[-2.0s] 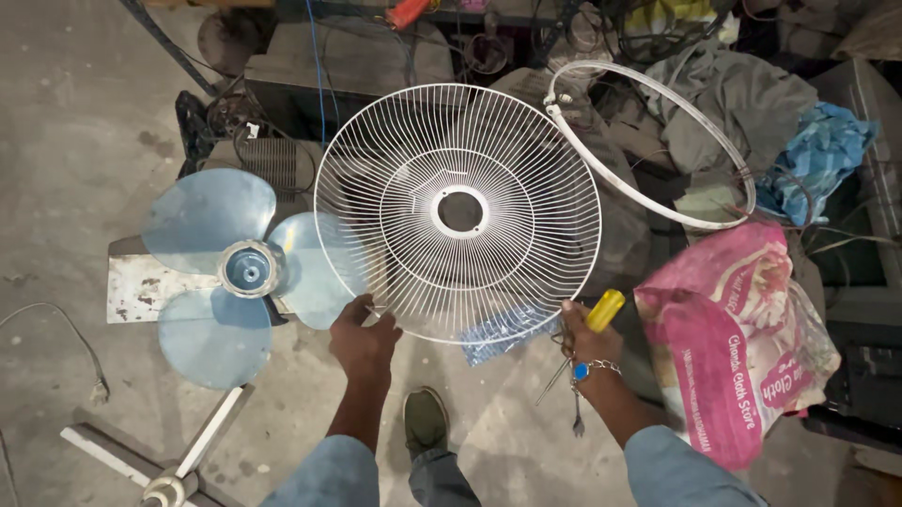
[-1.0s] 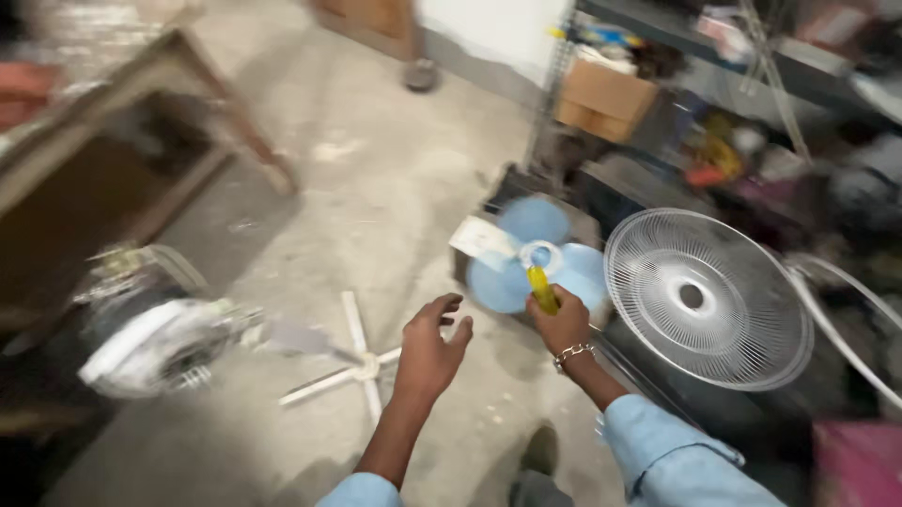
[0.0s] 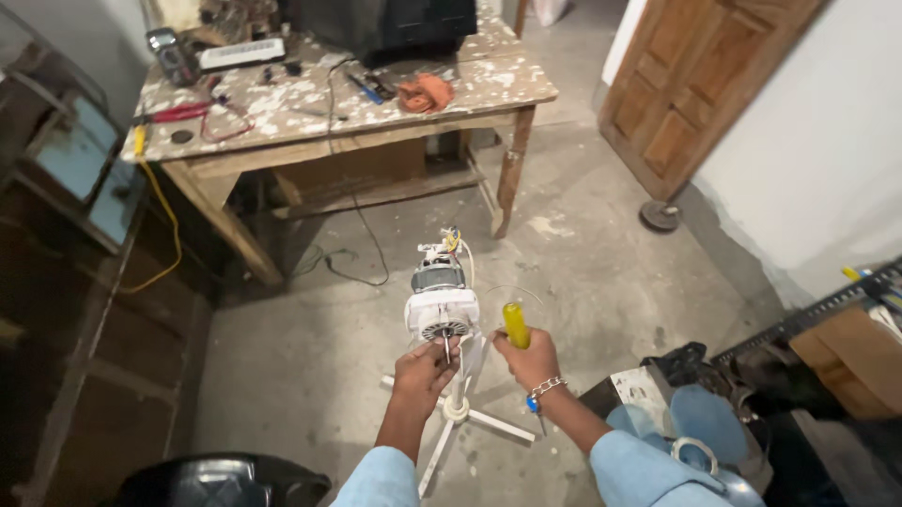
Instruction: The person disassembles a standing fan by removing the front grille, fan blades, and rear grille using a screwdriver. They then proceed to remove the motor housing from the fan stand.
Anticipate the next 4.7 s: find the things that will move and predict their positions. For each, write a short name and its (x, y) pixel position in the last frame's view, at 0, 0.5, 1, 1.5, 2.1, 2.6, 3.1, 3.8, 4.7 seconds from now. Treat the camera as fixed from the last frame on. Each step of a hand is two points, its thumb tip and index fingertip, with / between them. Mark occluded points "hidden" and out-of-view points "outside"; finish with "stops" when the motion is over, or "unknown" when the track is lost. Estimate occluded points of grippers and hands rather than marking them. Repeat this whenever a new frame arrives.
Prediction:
yellow-handled screwdriver: (519, 332) (503, 311) (490, 311) (494, 300) (490, 295) (470, 324) (479, 324) (532, 239) (521, 244)
white standing fan with exposed motor: (445, 318) (447, 320) (459, 321) (462, 321) (459, 320) (464, 321) (469, 327) (467, 319) (450, 310)
left hand: (452, 324)/(464, 321) (442, 323)/(457, 332) (439, 335)/(441, 339) (413, 333)/(429, 339) (426, 334)/(411, 281) (435, 337)/(415, 303) (451, 341)/(424, 308) (436, 324)/(423, 289) (404, 296)/(407, 292)
right hand: (486, 327)/(490, 336) (476, 309)/(480, 313) (461, 305)/(477, 306) (465, 306)/(478, 298) (461, 305)/(477, 297) (449, 337)/(467, 294) (458, 332)/(478, 298) (538, 193)/(530, 205) (496, 217)/(501, 224)

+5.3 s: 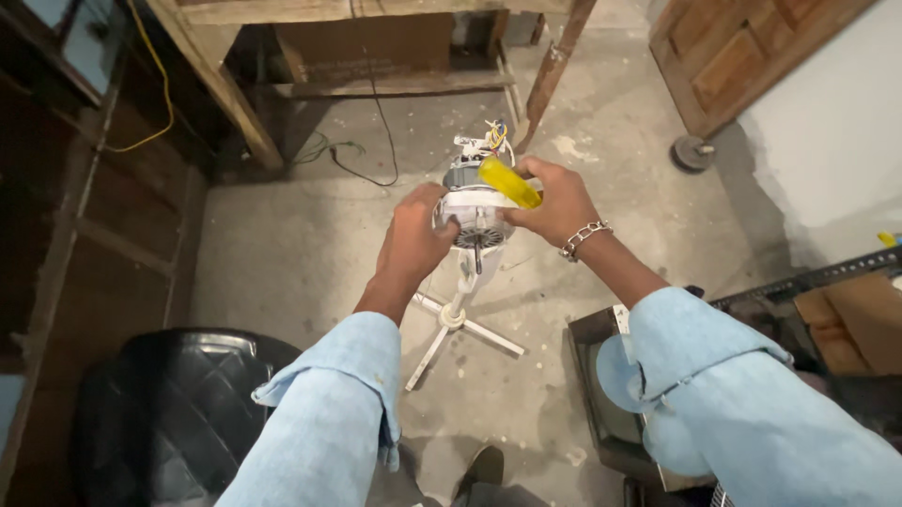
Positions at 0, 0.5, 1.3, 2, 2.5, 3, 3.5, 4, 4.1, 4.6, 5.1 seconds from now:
yellow-handled screwdriver: (514, 186) (518, 190) (510, 172) (517, 165) (586, 87) (526, 102) (513, 133) (489, 116) (488, 119) (484, 109) (491, 104)
white standing fan with exposed motor: (476, 225) (477, 218) (478, 214) (477, 212) (476, 217) (468, 223) (472, 217) (478, 196) (480, 193) (479, 199) (471, 205)
left hand: (458, 216)/(452, 190) (490, 217)/(472, 198) (489, 196)/(458, 180) (487, 188)/(468, 169) (482, 204)/(457, 173) (464, 221)/(449, 186) (442, 220)/(428, 177) (487, 196)/(439, 201) (496, 198)/(442, 193) (493, 208)/(430, 187) (462, 219)/(430, 187)
right hand: (489, 210)/(502, 168) (483, 220)/(498, 206) (477, 203)/(493, 191) (499, 166)/(499, 164) (588, 42)/(586, 44) (524, 67)/(522, 68) (503, 116)/(502, 117) (478, 88)/(470, 101) (478, 90)/(469, 104) (486, 66)/(478, 78) (487, 71)/(490, 78)

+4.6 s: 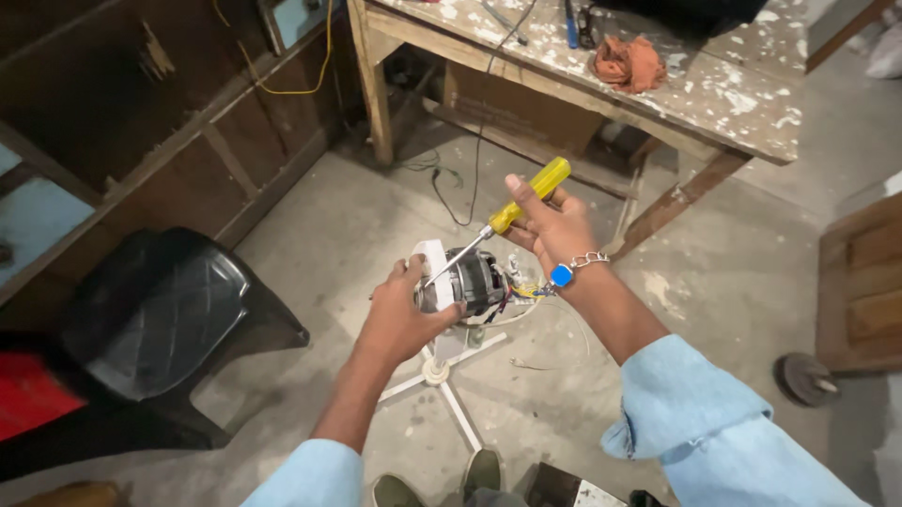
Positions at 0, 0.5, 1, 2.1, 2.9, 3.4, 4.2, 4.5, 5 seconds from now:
yellow-handled screwdriver: (503, 218) (509, 218) (482, 181) (487, 254) (468, 264) (447, 264) (436, 276) (421, 262) (426, 243)
white standing fan with exposed motor: (454, 296) (444, 297) (436, 292) (412, 300) (402, 305) (396, 303) (386, 304) (399, 299) (399, 294)
left hand: (458, 312)/(420, 258) (424, 304)/(420, 258) (406, 297)/(404, 262) (349, 287)/(329, 280) (340, 282)/(338, 284) (337, 278)/(329, 269) (333, 284)/(320, 274) (342, 281)/(326, 271) (354, 282)/(335, 271)
right hand: (517, 182)/(518, 188) (514, 187)/(526, 194) (475, 158)/(486, 166) (497, 266)/(479, 245) (481, 274)/(457, 258) (462, 273)/(436, 269) (440, 282)/(432, 265) (436, 258)/(426, 261) (466, 246)/(434, 241)

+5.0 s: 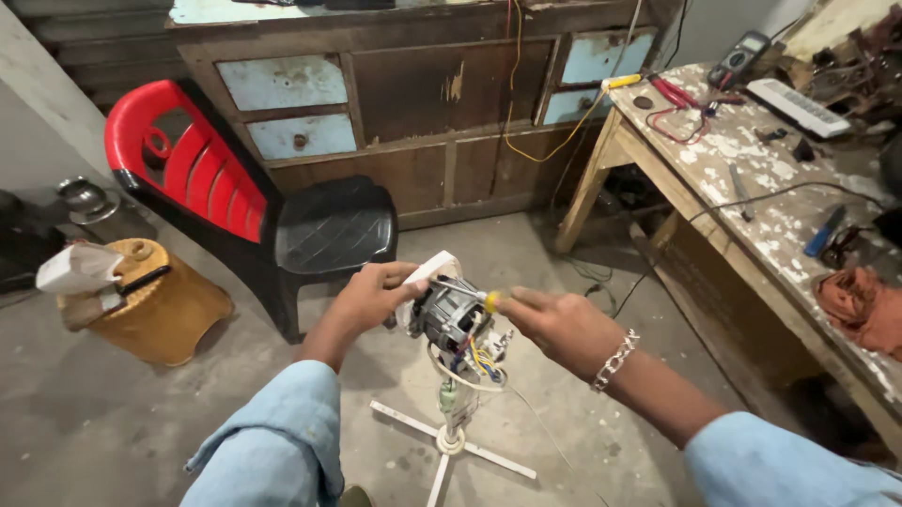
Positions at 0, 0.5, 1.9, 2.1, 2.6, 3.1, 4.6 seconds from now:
yellow-handled screwdriver: (492, 300) (536, 272) (554, 205) (489, 222) (471, 246) (484, 261) (476, 370)
white standing fan with exposed motor: (450, 327) (471, 341) (484, 340) (494, 341) (495, 332) (501, 341) (496, 383)
left hand: (425, 288)/(424, 273) (452, 308)/(452, 287) (471, 329)/(480, 294) (486, 334)/(478, 306) (506, 345)/(480, 343) (503, 337)/(493, 353) (506, 383)/(477, 421)
right hand: (523, 330)/(498, 303) (558, 286)/(535, 267) (573, 215)/(561, 207) (496, 228)/(487, 223) (477, 245)/(470, 250) (491, 258)/(483, 260) (449, 393)/(481, 382)

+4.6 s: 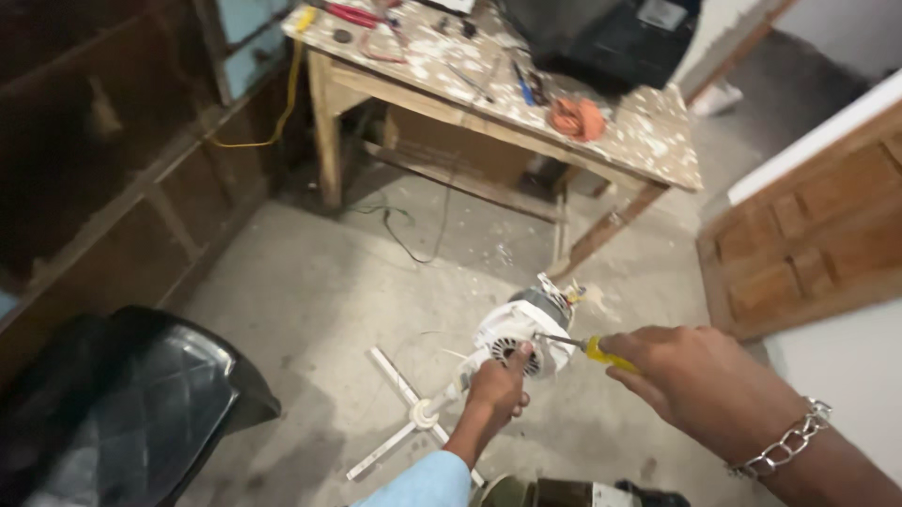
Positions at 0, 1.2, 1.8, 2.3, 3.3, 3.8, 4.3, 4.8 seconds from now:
yellow-handled screwdriver: (596, 349) (556, 409) (530, 408) (521, 404) (532, 409) (544, 394) (554, 405) (583, 409)
white standing fan with exposed motor: (516, 345) (528, 353) (526, 356) (522, 363) (536, 361) (547, 365) stops
left hand: (530, 338)/(528, 379) (525, 351)/(497, 312) (518, 356)/(562, 310) (515, 361)/(560, 312) (528, 358)/(573, 317) (534, 358)/(575, 321) (534, 356)/(576, 317) (537, 343)/(573, 320)
right hand: (613, 379)/(602, 352) (543, 458)/(559, 420) (516, 455)/(527, 405) (508, 447)/(525, 408) (534, 450)/(540, 413) (531, 439)/(539, 410) (539, 447)/(557, 429) (574, 432)/(595, 415)

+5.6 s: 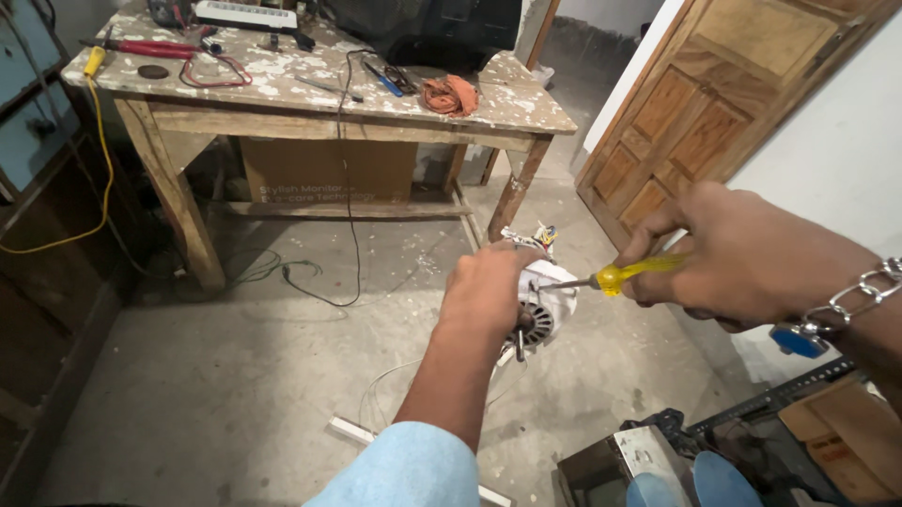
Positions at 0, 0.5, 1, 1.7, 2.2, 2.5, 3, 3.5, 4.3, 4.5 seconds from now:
yellow-handled screwdriver: (616, 276) (621, 301) (660, 390) (632, 393) (599, 408) (601, 412) (618, 382) (618, 377) (653, 371) (666, 364)
white standing fan with exposed motor: (537, 311) (525, 314) (521, 313) (495, 322) (509, 313) (503, 315) (519, 306) (507, 307) (464, 313) (458, 315)
left hand: (520, 316)/(541, 254) (508, 315)/(535, 253) (505, 306)/(528, 246) (461, 323)/(487, 264) (531, 318)/(477, 263) (499, 321)/(482, 280) (541, 298)/(469, 251) (521, 272)/(450, 230) (427, 293)/(404, 257) (432, 302)/(406, 275)
right hand: (636, 292)/(647, 282) (645, 326)/(643, 311) (667, 415)/(669, 392) (637, 415)/(631, 395) (611, 438)/(608, 412) (609, 433)/(604, 409) (625, 402)/(618, 380) (630, 391)/(618, 374) (667, 383)/(650, 372) (679, 375)/(661, 363)

